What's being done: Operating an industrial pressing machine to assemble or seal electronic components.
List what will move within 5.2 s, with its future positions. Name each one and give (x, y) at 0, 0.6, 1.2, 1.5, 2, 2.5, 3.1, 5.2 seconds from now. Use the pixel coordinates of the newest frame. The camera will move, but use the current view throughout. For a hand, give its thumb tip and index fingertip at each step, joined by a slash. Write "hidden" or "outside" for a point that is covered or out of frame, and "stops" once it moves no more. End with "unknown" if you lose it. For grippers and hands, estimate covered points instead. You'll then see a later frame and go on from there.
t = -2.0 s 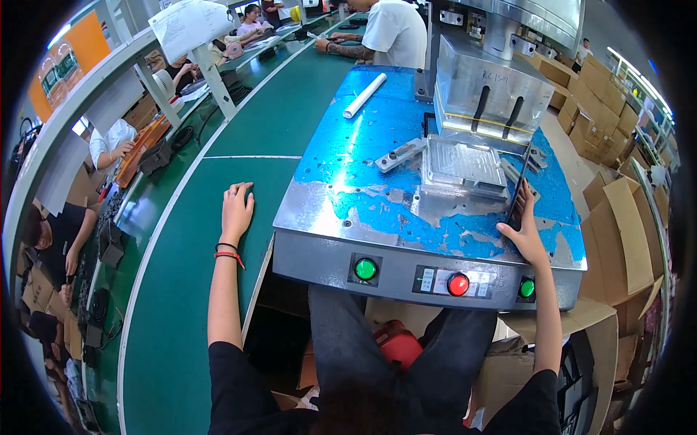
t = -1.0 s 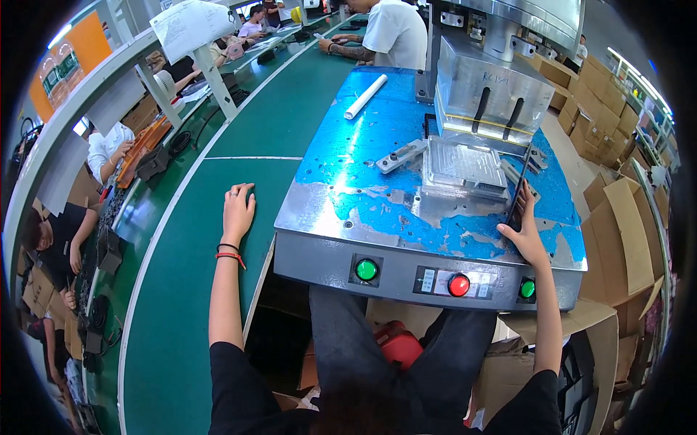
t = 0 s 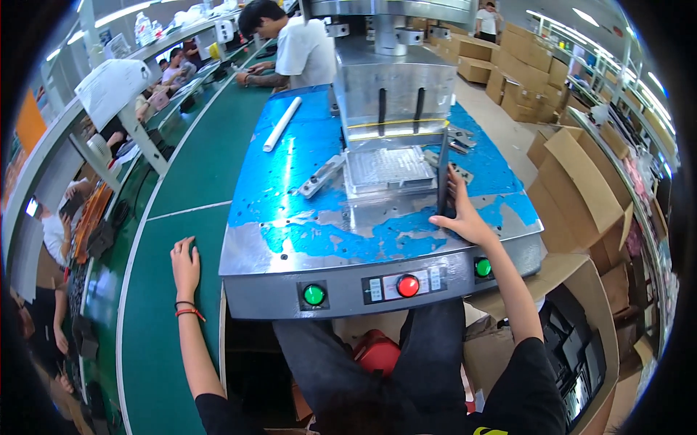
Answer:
black plastic cover panel: (443, 174) (446, 174) (447, 173) (447, 173) (447, 173) (369, 324) (332, 261) (368, 365)
left hand: (194, 249)/(193, 239) (195, 248)/(193, 237) (193, 248)/(187, 238) (193, 248)/(190, 243) (194, 249)/(190, 243) (197, 248)/(192, 243) (244, 237)/(269, 252) (228, 397)/(214, 397)

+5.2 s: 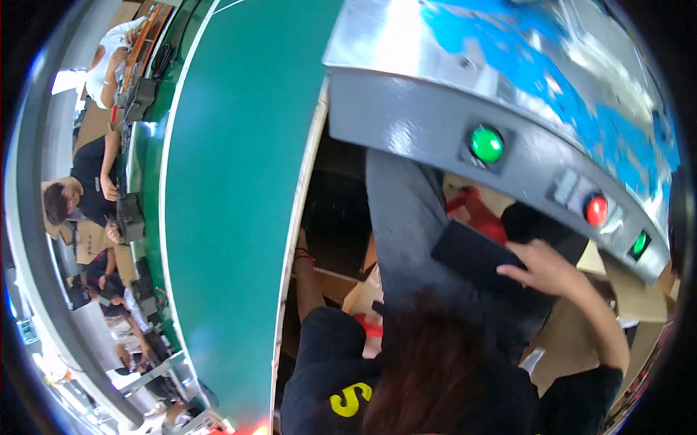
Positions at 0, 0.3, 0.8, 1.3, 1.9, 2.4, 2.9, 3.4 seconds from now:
black plastic cover panel: (479, 259) (501, 247) (507, 239) (495, 232) (495, 237) (506, 222) (512, 255) (490, 259)
left hand: (289, 219)/(272, 218) (324, 193)/(310, 194) (329, 175)/(320, 174) (315, 191)/(307, 183) (371, 234)/(375, 229) (406, 218)/(399, 210) (490, 265)/(481, 249) (472, 253)/(473, 245)
right hand: (500, 274)/(506, 259) (512, 246)/(525, 221) (512, 234)/(518, 220) (512, 210)/(524, 226) (525, 226)/(532, 240) (526, 225)/(529, 227) (547, 251)/(544, 246) (519, 218)/(503, 218)

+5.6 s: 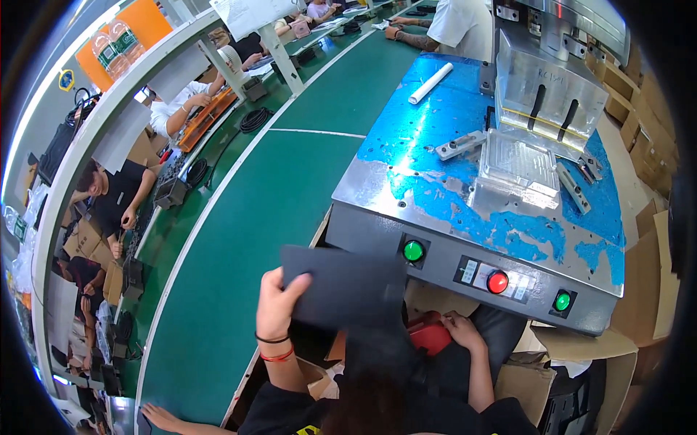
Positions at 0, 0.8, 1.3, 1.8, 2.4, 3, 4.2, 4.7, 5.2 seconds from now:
black plastic cover panel: (344, 288) (325, 299) (213, 356) (216, 360) (385, 331) (395, 327) stops
left hand: (296, 284)/(298, 283) (276, 284)/(279, 292) (245, 296)/(244, 302) (258, 303)/(253, 308) (363, 315)/(368, 315) (387, 309)/(385, 313) (385, 304)/(382, 316) stops
right hand: (441, 318)/(443, 316) (438, 320)/(441, 317) (438, 321)/(440, 317) (437, 321)/(440, 317) (443, 302)/(418, 306) (428, 306)/(423, 306) stops

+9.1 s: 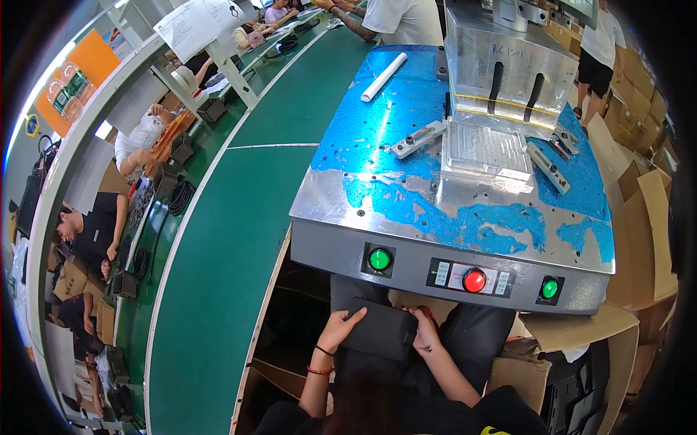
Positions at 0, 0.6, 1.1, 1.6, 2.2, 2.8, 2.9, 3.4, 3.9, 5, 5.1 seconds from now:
black plastic cover panel: (379, 330) (379, 328) (380, 328) (377, 325) (378, 324) (378, 324) (377, 324) (376, 325) (377, 323) (238, 350) (247, 348)
left hand: (364, 310)/(365, 322) (365, 309)/(366, 320) (362, 308)/(365, 321) (354, 306)/(359, 318) (354, 306)/(357, 320) (354, 305)/(358, 318) (354, 305)/(359, 318) (353, 307)/(358, 319) (348, 305)/(356, 317) (263, 311)/(266, 329) (265, 310)/(266, 330)

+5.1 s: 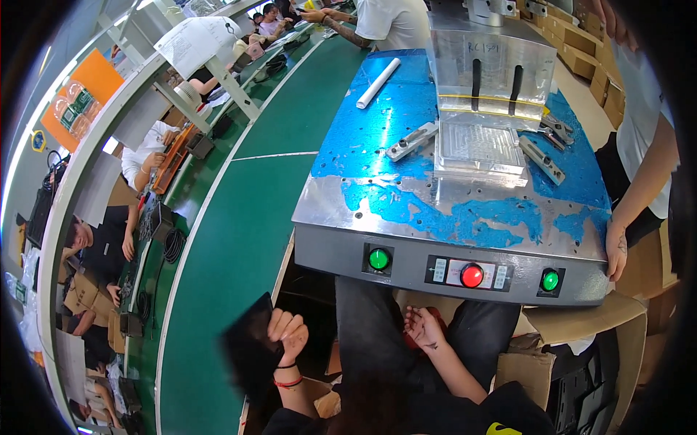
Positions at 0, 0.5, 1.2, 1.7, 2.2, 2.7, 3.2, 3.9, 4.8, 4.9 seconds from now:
black plastic cover panel: (252, 348) (334, 330) (381, 341) (378, 344) (381, 326) (262, 350) (311, 318) (336, 331) (324, 323) (287, 363)
left hand: (268, 311)/(270, 330) (285, 317)/(298, 326) (356, 319)/(364, 326) (359, 310)/(365, 325) (343, 311)/(363, 318) (276, 335)/(282, 345) (263, 321)/(272, 316) (325, 328)/(316, 336) (294, 320)/(305, 322) (278, 336)/(300, 348)
right hand: (417, 308)/(406, 310) (415, 309)/(405, 311) (413, 304)/(393, 310) (389, 335)/(379, 327) (400, 321)/(391, 309) (395, 325)/(376, 321) (383, 332)/(375, 327) (400, 311)/(383, 320) (396, 318)/(386, 323) (396, 319)/(387, 323)

